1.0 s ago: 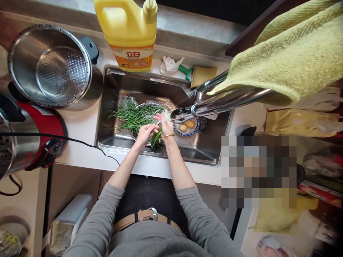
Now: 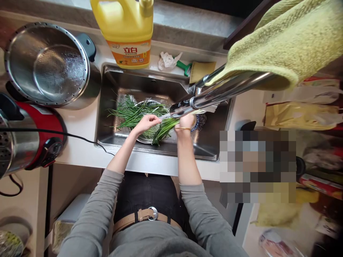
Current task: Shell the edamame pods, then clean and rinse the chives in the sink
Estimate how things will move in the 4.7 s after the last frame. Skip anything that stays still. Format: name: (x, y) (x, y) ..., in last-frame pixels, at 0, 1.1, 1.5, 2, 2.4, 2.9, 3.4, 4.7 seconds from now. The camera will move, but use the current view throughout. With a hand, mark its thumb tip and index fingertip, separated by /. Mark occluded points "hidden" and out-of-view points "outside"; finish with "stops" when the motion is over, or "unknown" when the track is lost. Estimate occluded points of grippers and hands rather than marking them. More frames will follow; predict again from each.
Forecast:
bunch of green chives with white ends: (173, 123) (184, 130) (165, 127) (162, 122) (186, 126) (223, 133) (167, 131) (166, 127)
single chive stalk: hidden (150, 117) (155, 123) (154, 123) (166, 115) hidden hidden hidden
single chive stalk: hidden hidden hidden hidden hidden hidden (152, 118) (144, 123)
left hand: (162, 121)/(158, 124) (153, 118)/(153, 120) (160, 123)/(159, 125) (158, 125)/(157, 122) (170, 119)/(168, 119) (148, 122)/(150, 120) (153, 119)/(154, 120) (148, 122)/(148, 127)
right hand: (182, 100)/(180, 111) (181, 113)/(182, 118) (163, 108)/(165, 112) (162, 107)/(161, 107) unknown

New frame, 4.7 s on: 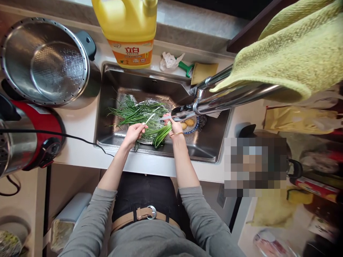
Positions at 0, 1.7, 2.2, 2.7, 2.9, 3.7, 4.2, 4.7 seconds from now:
bunch of green chives with white ends: (166, 129) (165, 132) (165, 131) (174, 128) (199, 137) (166, 132) (163, 131) hidden
single chive stalk: (145, 124) (150, 116) (158, 124) (159, 123) hidden hidden hidden hidden
single chive stalk: hidden hidden hidden hidden hidden (156, 124) (154, 127) (159, 131)
left hand: (149, 124)/(148, 129) (157, 115)/(156, 108) (163, 124)/(163, 125) (161, 124)/(159, 127) (154, 130)/(153, 131) (159, 124)/(159, 124) (158, 125)/(156, 127) (161, 129)/(159, 130)
right hand: (166, 113)/(165, 115) (162, 118)/(159, 117) (164, 112)/(164, 115) (190, 111)/(182, 111) (225, 120)/(215, 122) (161, 118)/(163, 119) (159, 114)/(159, 116) unknown

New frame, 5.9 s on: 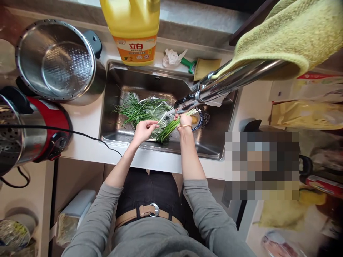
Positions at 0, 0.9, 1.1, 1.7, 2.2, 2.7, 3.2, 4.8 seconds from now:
bunch of green chives with white ends: (174, 124) (164, 126) (168, 126) (164, 126) (166, 126) (227, 139) (200, 137) (168, 127)
single chive stalk: (157, 124) (159, 123) (153, 121) (158, 121) (162, 117) hidden hidden hidden
single chive stalk: hidden hidden hidden hidden hidden hidden (159, 115) (153, 122)
left hand: (157, 124)/(159, 123) (159, 125)/(161, 124) (152, 124)/(154, 123) (158, 124)/(161, 123) (164, 117)/(163, 120) (147, 119)/(150, 119) (162, 117)/(164, 118) (154, 123)/(156, 125)
right hand: (173, 108)/(176, 111) (164, 107)/(165, 110) (168, 106)/(171, 107) (164, 107)/(167, 111) (167, 106)/(167, 108) (252, 128)/(249, 127) (199, 122)/(198, 121) (164, 109)/(167, 111)

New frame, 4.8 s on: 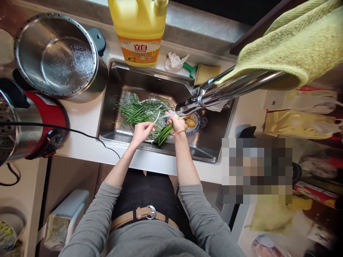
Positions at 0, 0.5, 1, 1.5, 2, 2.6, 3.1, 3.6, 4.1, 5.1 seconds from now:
bunch of green chives with white ends: (168, 128) (165, 129) (164, 129) (164, 129) (162, 128) (166, 128) (222, 138) (184, 134) (163, 126) (166, 128)
single chive stalk: (154, 123) (160, 124) (158, 121) (159, 123) (153, 122) (165, 113) hidden hidden hidden hidden
left hand: (155, 124)/(157, 127) (160, 125)/(162, 129) (159, 122)/(161, 124) (160, 124)/(162, 124) (155, 122)/(155, 123) (171, 113)/(165, 117) (153, 124)/(154, 125) (161, 119)/(161, 119) (159, 120)/(158, 117) (169, 116)/(165, 117)
right hand: (165, 111)/(168, 113) (162, 111)/(166, 114) (162, 113)/(163, 114) (163, 111)/(163, 111) (165, 107)/(165, 110) (172, 108)/(170, 111) (250, 128)/(246, 126) (182, 118)/(183, 118) (161, 110)/(161, 113) (167, 111)/(168, 113)

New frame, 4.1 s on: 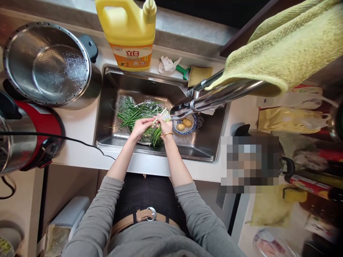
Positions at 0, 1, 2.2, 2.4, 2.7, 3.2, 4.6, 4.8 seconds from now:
bunch of green chives with white ends: (160, 128) (163, 130) (163, 133) (162, 133) (163, 134) (169, 136) (169, 132) (169, 132)
left hand: (155, 123)/(154, 120) (165, 119)/(161, 120) (144, 104)/(143, 101) (158, 116)/(157, 117) (165, 114)/(158, 122) (153, 101)/(154, 109) (168, 122)/(165, 124) (167, 121)/(162, 125)
right hand: (157, 113)/(157, 116) (163, 114)/(164, 116) (156, 121)/(156, 123) (156, 120)/(157, 122) (156, 127)/(156, 128) (162, 126)/(162, 128) stops

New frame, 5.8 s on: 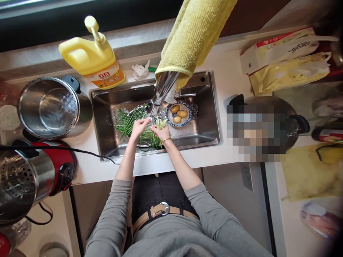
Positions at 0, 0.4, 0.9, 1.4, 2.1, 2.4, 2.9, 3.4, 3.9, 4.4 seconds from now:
bunch of green chives with white ends: (159, 131) (159, 131) (159, 132) (162, 134) (162, 133) (161, 133) (162, 131) (154, 132) stops
single chive stalk: hidden hidden hidden hidden hidden hidden (145, 120) (145, 124) (145, 126) (141, 131)
left hand: (150, 119)/(150, 123) (153, 116)/(151, 126) (152, 118)/(150, 125) (131, 108)/(134, 110) (156, 119)/(155, 117) (153, 117)/(151, 116) (149, 117)/(149, 121) (149, 122)/(149, 127) (148, 127)/(151, 130) (142, 134)/(144, 134)
right hand: (149, 126)/(152, 128) (148, 125)/(151, 127) (148, 126)/(151, 128) (152, 130)/(154, 131) (152, 126)/(155, 129) (150, 128)/(153, 129) (152, 122)/(153, 123) (143, 118)/(146, 118) (142, 121)/(146, 122) (142, 122)/(145, 121)

